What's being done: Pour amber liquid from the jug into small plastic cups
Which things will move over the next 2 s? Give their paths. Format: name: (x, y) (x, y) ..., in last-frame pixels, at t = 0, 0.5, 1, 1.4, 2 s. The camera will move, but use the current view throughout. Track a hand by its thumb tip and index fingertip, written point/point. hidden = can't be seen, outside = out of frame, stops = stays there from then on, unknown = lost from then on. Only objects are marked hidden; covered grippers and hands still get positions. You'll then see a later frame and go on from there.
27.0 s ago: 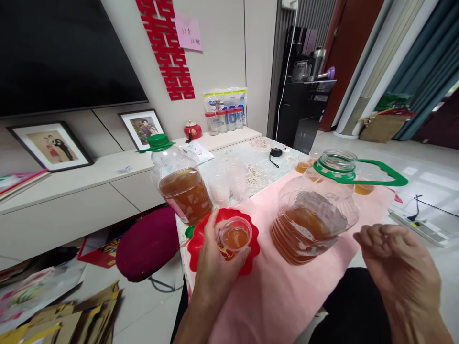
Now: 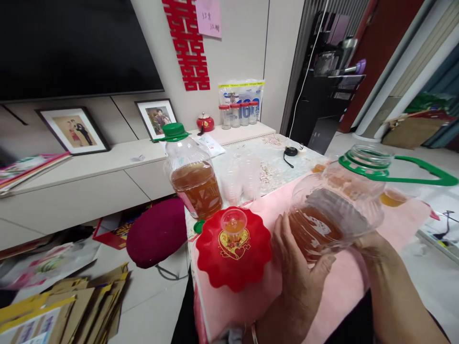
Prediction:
open plastic jug with green handle: (337, 205) (331, 210) (328, 210) stops
small clear plastic cup: (234, 226) (236, 224) (230, 223) (234, 226) (302, 290)
left hand: (322, 252)/(287, 218) (256, 229)/(230, 203) (241, 227)/(219, 205) (248, 230)/(221, 205) (327, 328)/(292, 250)

